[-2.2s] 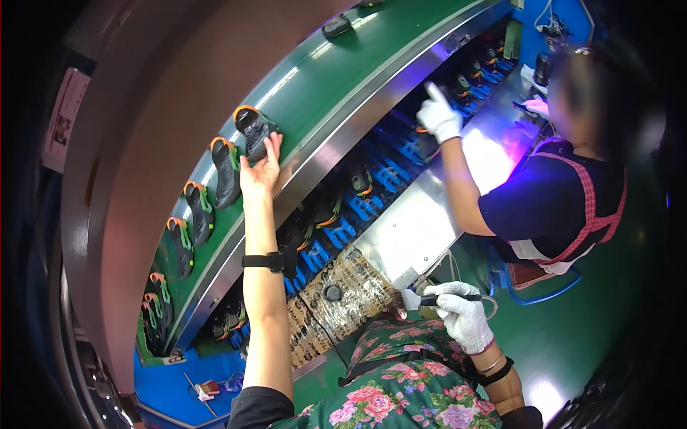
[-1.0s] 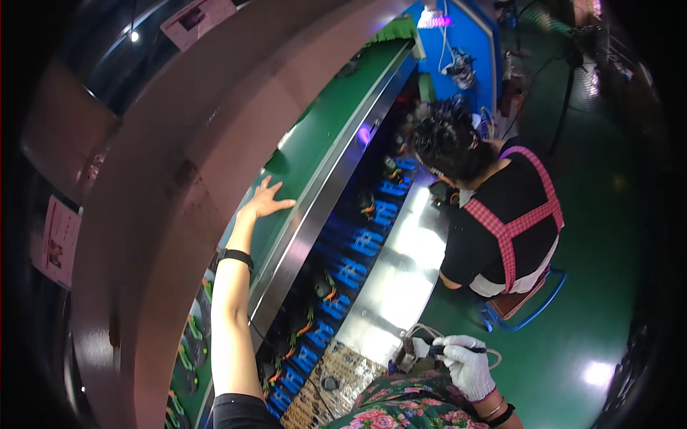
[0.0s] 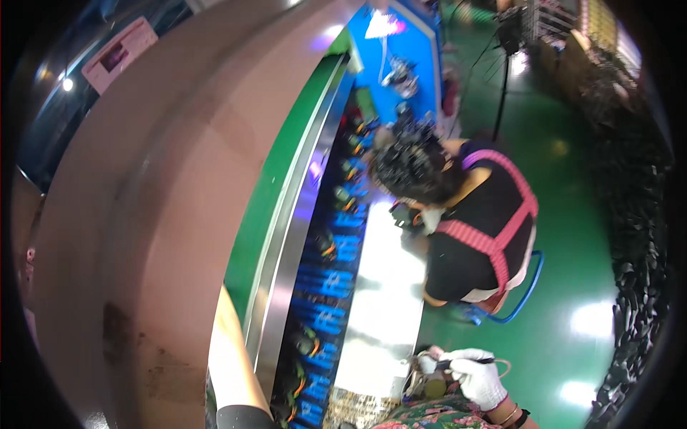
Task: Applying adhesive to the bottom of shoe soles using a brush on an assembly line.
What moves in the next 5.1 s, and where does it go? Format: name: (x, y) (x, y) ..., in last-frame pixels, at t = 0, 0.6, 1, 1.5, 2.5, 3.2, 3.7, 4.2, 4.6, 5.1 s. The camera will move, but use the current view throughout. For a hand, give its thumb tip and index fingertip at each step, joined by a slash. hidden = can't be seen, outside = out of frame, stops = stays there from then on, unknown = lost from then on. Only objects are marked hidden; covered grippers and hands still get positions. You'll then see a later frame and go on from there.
glue brush with feed tube: (443, 365) (438, 352) (425, 340) (419, 357) (362, 420) (342, 428) (312, 428) outside outside outside
black sole with orange and green trim: hidden hidden (221, 177) (241, 251) (371, 425) (348, 424) outside outside (337, 423) (333, 419)
left hand: (194, 197)/(190, 200) (200, 201)/(195, 192) (221, 208)/(221, 194) (242, 297)/(231, 292) (317, 403)/(325, 399) outside/(359, 416) outside/(334, 416) outside/(330, 415) outside/(325, 409) outside/(340, 407)
right hand: (453, 367)/(445, 362) (449, 348)/(439, 347) (442, 330)/(430, 330) (429, 355)/(424, 350) (382, 416)/(369, 417) outside/(342, 423) outside outside outside outside

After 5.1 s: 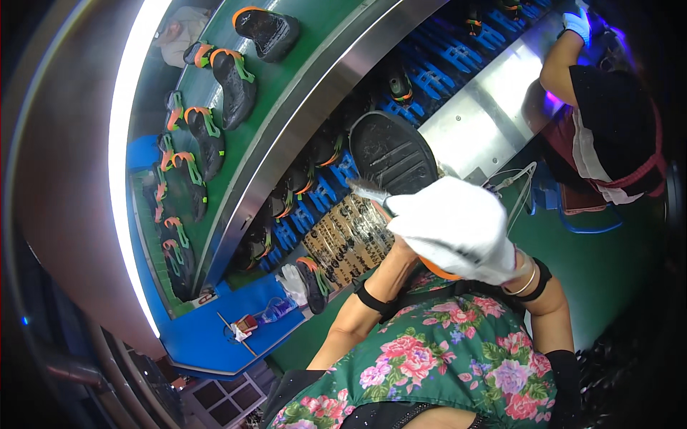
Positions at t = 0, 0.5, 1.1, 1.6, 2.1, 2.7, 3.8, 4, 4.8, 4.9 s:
glue brush with feed tube: (386, 201) (415, 184) (424, 196) (419, 215) (440, 210) (453, 217) (455, 216) (471, 203) (461, 230) (456, 215)
black sole with orange and green trim: (399, 184) (402, 181) (391, 172) (378, 155) (373, 152) (382, 142) (402, 127) (406, 124) (449, 148) (458, 154)
left hand: (379, 198)/(417, 175) (363, 187)/(411, 165) (347, 177)/(423, 170) (317, 182)/(402, 138) (318, 180)/(409, 149) (320, 171)/(416, 138) (326, 145)/(421, 109) (330, 144)/(431, 112) (383, 120)/(455, 131) (408, 119)/(460, 133)
right hand: (417, 236)/(402, 220) (438, 222)/(420, 210) (442, 235)/(432, 215) (442, 251)/(428, 238) (460, 239)/(455, 230) (473, 239)/(469, 227) (474, 241)/(474, 232) (488, 221)/(487, 210) (486, 253)/(476, 244) (482, 249)/(469, 241)

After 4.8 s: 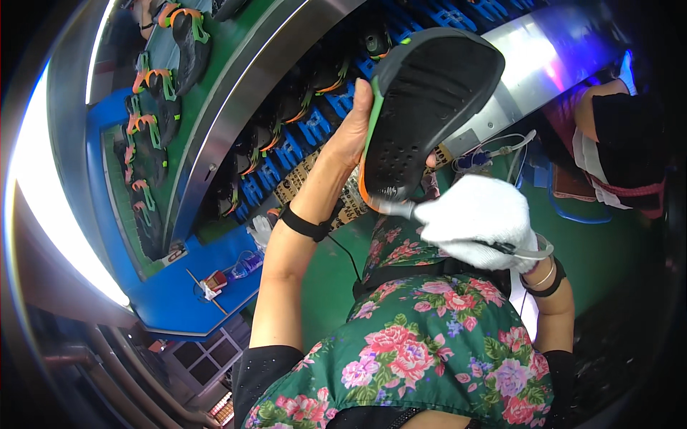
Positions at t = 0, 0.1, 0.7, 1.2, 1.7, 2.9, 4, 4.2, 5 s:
glue brush with feed tube: (416, 212) (415, 193) (441, 187) (482, 165) (463, 144) (478, 131) (469, 129) (485, 147) (493, 142)
black sole with orange and green trim: (419, 113) (429, 120) (417, 130) (413, 126) (416, 111) (428, 127) (403, 58) (398, 58) (404, 43)
left hand: (337, 77)/(431, 94) (366, 76)/(437, 97) (369, 77)/(438, 104) (408, 129)/(430, 120) (346, 138)/(417, 112) (386, 139)/(454, 129) (363, 76)/(453, 48) (358, 70)/(463, 45) (355, 54)/(453, 29)
right hand: (444, 242)/(430, 234) (441, 235)/(425, 225) (460, 197)/(455, 183) (462, 174)/(461, 157) (481, 178)/(482, 166) (494, 198)/(488, 179) (483, 186)/(481, 174) (498, 184)/(501, 169) (507, 180)/(508, 166)

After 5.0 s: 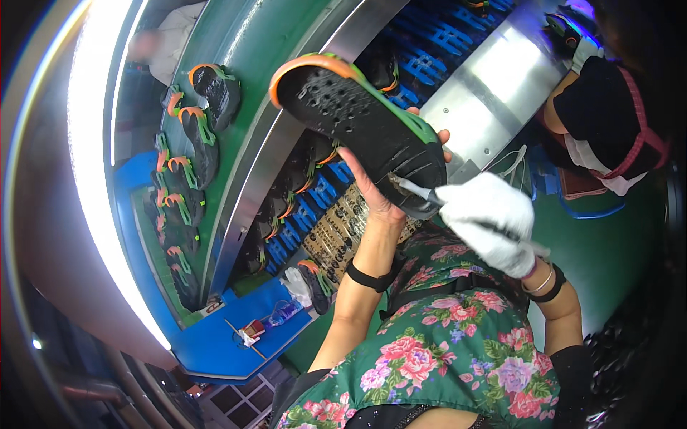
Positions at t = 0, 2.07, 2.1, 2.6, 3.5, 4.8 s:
glue brush with feed tube: (435, 196) (420, 225) (420, 239) (439, 115) (477, 171) (549, 162)
black sole with orange and green trim: (363, 131) (428, 111) (426, 116) (437, 145) hidden hidden
left hand: (329, 149)/(400, 104) (367, 130)/(428, 118) (365, 131)/(426, 119) (389, 159)/(439, 147) (227, 55)/(252, 23) outside
right hand: (453, 222)/(448, 212) (446, 233)/(437, 220) (445, 240)/(435, 228) (464, 151)/(447, 139) (492, 174)/(489, 164) (555, 174)/(553, 163)

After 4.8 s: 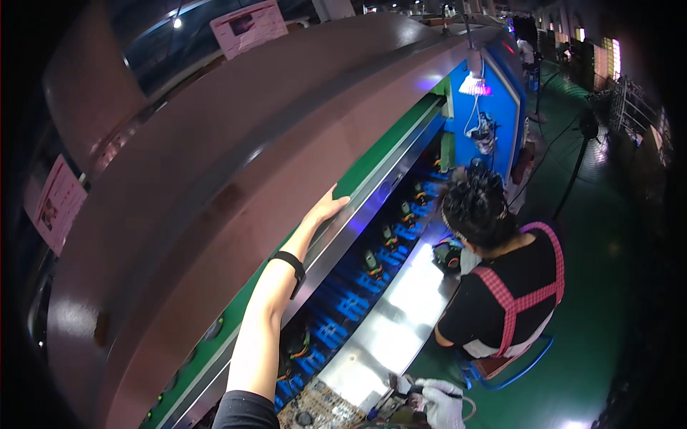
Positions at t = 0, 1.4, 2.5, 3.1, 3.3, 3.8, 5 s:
glue brush with feed tube: (416, 389) (381, 366) (312, 414) outside outside outside outside
black sole with orange and green trim: hidden (287, 249) outside outside outside outside outside
left hand: (346, 197)/(332, 181) (274, 288)/(269, 278) (283, 414)/(306, 415) (250, 422)/(288, 419) outside/(270, 422) outside/(283, 423) outside/(281, 417)
right hand: (424, 395)/(420, 388) (387, 374)/(384, 365) (303, 420)/(295, 412) outside/(280, 427) outside outside outside

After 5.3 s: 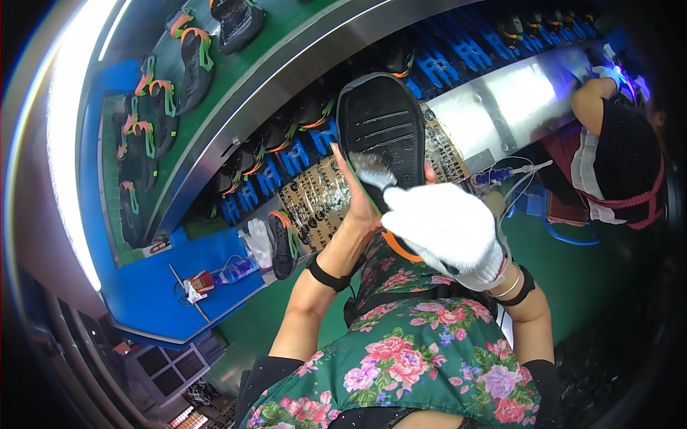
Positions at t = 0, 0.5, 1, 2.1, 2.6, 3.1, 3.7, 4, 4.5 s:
glue brush with feed tube: (390, 188) (403, 186) (393, 203) (428, 204) (427, 207) (433, 211) (433, 212) (446, 205) (442, 196)
black sole with orange and green trim: (385, 163) (371, 143) (361, 135) (377, 121) (381, 109) (393, 104) (403, 111) (406, 111) (424, 119)
left hand: (323, 155)/(416, 150) (313, 140)/(409, 145) (294, 143)/(397, 138) (296, 125)/(410, 120) (297, 114)/(416, 104) (301, 103)/(423, 92) (314, 98)/(427, 92) (326, 92)/(433, 99) (340, 86)/(451, 104)
right hand: (405, 226)/(390, 213) (427, 221)/(419, 206) (419, 232)/(413, 226) (445, 233)/(446, 223) (445, 232)/(445, 225) (450, 239)/(450, 230) (447, 242)/(448, 232) (457, 231)/(460, 223) (457, 224)/(455, 215)

